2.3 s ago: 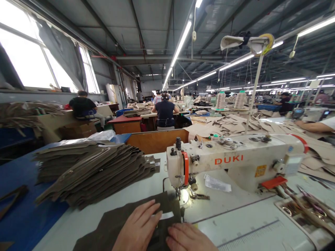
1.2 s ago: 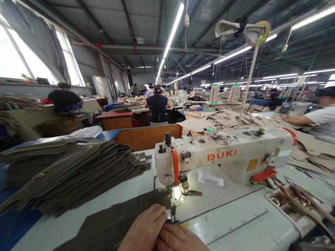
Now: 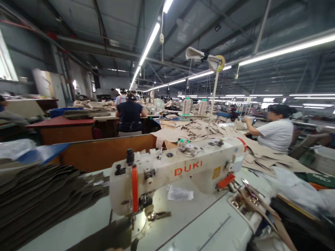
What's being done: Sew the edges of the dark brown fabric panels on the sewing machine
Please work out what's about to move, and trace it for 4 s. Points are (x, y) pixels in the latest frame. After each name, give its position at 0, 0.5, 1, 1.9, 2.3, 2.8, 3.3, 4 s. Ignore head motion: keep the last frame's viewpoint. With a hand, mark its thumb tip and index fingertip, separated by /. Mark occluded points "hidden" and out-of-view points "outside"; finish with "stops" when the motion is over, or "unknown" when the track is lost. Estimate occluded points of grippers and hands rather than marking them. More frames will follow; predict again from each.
small white label: hidden hidden outside outside outside (114, 244) (116, 238) (115, 232)

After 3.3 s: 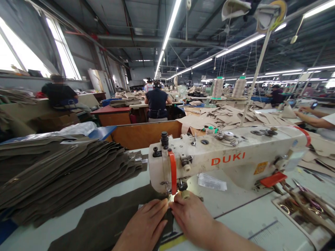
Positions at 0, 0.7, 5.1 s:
right hand: (173, 210)/(172, 213) (173, 211)/(173, 212) (219, 186)/(216, 190)

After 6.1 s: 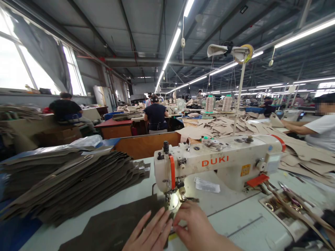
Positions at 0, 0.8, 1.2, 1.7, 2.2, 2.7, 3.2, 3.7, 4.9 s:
dark brown fabric panel: hidden (112, 232) (112, 230) (111, 228) (112, 228) (114, 228) (112, 229) (113, 231) (124, 217)
small white label: (174, 223) (156, 217) (156, 215) (159, 216) (153, 217) (154, 217) (153, 219) (147, 220) (153, 208)
right hand: (178, 228)/(174, 229) outside/(155, 242) outside/(155, 243) outside/(156, 245) outside/(156, 247) outside/(157, 247) (162, 250)/(161, 243) (167, 225)/(166, 223) (173, 210)/(172, 213)

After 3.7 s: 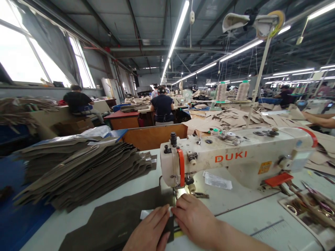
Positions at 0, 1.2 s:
dark brown fabric panel: (119, 222) (130, 208)
small white label: (154, 213) (160, 200)
left hand: (165, 231)/(171, 214) (175, 214)/(177, 200)
right hand: (175, 220)/(174, 217) (181, 204)/(179, 206)

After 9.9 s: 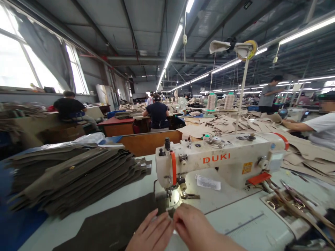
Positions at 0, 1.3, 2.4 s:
right hand: (180, 224)/(176, 227) outside/(161, 244) (168, 226)/(166, 224)

